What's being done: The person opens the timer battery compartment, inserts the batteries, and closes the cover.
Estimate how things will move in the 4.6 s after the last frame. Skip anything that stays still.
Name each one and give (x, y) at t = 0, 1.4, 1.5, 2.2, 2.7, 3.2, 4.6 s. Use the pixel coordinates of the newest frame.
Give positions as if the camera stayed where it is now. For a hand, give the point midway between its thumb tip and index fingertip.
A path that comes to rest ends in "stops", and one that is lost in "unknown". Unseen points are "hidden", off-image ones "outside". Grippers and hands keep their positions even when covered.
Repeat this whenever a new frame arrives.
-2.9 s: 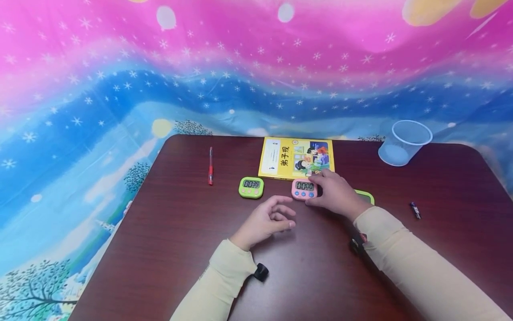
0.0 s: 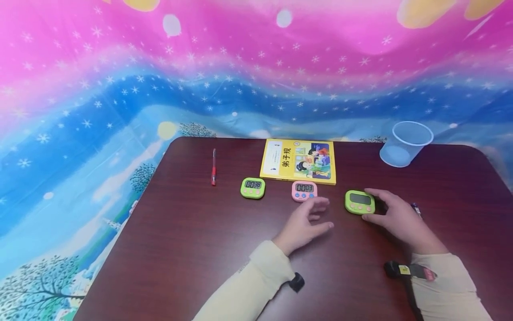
green digital timer: (359, 202) (350, 205) (347, 205) (330, 209) (328, 207) (327, 214) (316, 209)
left hand: (333, 213) (342, 205) (338, 205) (318, 212) (317, 213) (314, 214) (308, 214)
right hand: (367, 204) (355, 205) (351, 206) (331, 210) (333, 212) (337, 216) (331, 214)

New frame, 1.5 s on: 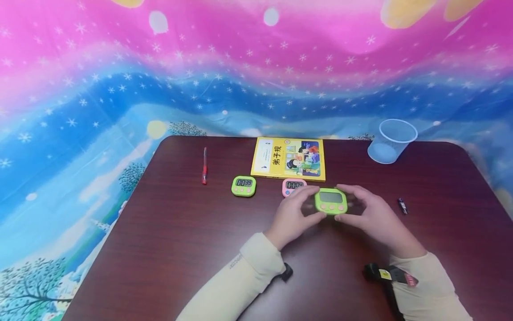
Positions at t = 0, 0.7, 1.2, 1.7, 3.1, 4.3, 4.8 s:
green digital timer: (331, 201) (310, 204) (309, 203) (309, 210) (299, 205) (301, 210) (307, 216)
green battery cover: hidden hidden hidden hidden (307, 194) (309, 200) (315, 206)
left hand: (326, 202) (306, 208) (305, 210) (302, 210) (296, 211) (304, 212) (314, 220)
right hand: (339, 202) (319, 207) (321, 209) (325, 212) (319, 211) (317, 200) (317, 204)

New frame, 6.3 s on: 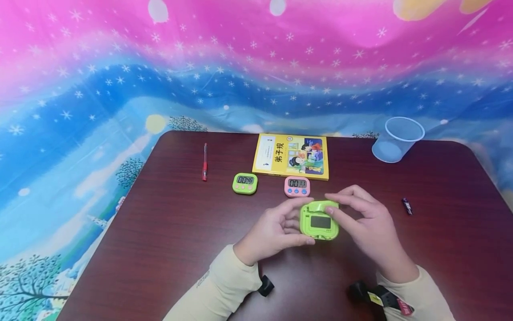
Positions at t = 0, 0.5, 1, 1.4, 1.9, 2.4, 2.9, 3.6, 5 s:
green digital timer: (319, 221) (319, 224) (318, 224) (314, 221) (312, 218) (310, 217) stops
green battery cover: (323, 206) (324, 210) (323, 210) (333, 200) (329, 201) hidden hidden hidden hidden
left hand: (318, 223) (318, 226) (316, 224) (313, 222) (310, 218) stops
right hand: (329, 204) (332, 213) (332, 212) (341, 204) (337, 204) (328, 217) (327, 220) (340, 208) (408, 199)

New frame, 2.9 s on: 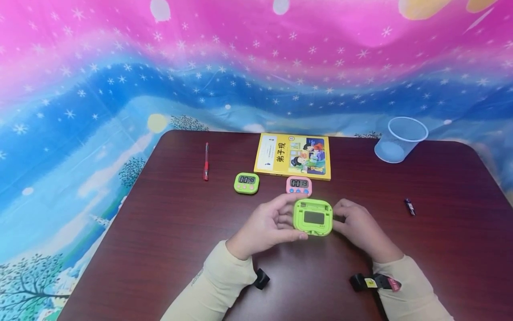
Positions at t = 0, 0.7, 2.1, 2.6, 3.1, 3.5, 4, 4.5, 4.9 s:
small black battery: (410, 207) (410, 207) (408, 203) (408, 204) (399, 197) (374, 194) (351, 201) (340, 210) (331, 216)
right hand: (329, 220) (342, 209) (410, 200) (409, 203) (404, 196) (382, 196) (362, 204) (352, 214) (344, 220)

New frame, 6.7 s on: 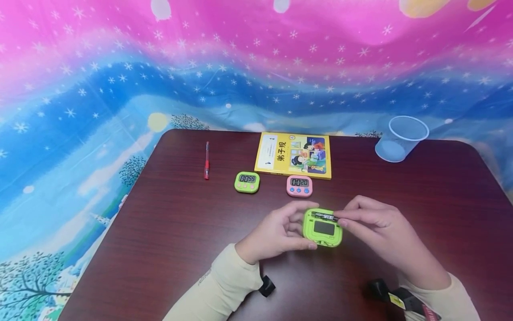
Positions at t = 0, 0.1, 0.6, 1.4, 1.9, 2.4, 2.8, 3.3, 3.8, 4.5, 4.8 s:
green digital timer: (322, 227) (322, 227) (322, 228) (323, 229) (319, 222) (314, 216) (317, 220) stops
small black battery: (324, 216) (324, 216) (324, 217) (324, 219) (320, 211) (315, 206) (319, 210) stops
left hand: (320, 228) (321, 228) (319, 228) (322, 231) (316, 223) (311, 217) (315, 221) stops
right hand: (340, 223) (341, 222) (339, 218) (337, 221) (345, 210) (334, 211) (333, 220) (331, 224) (330, 223) (330, 224) (339, 209)

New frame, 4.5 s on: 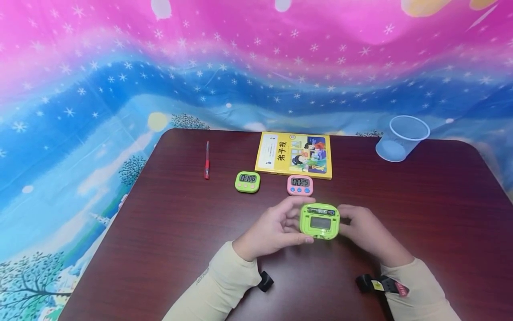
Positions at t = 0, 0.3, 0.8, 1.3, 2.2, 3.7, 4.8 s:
green digital timer: (320, 221) (320, 221) (320, 223) (323, 228) (318, 218) (311, 219) (311, 212)
green battery cover: hidden (329, 204) (337, 205) (327, 213) (320, 206) (311, 208) hidden
left hand: (317, 223) (317, 222) (318, 223) (321, 228) (317, 214) (312, 208) (306, 208)
right hand: (331, 224) (340, 209) (350, 206) (340, 215) (328, 207) (320, 213) (317, 217)

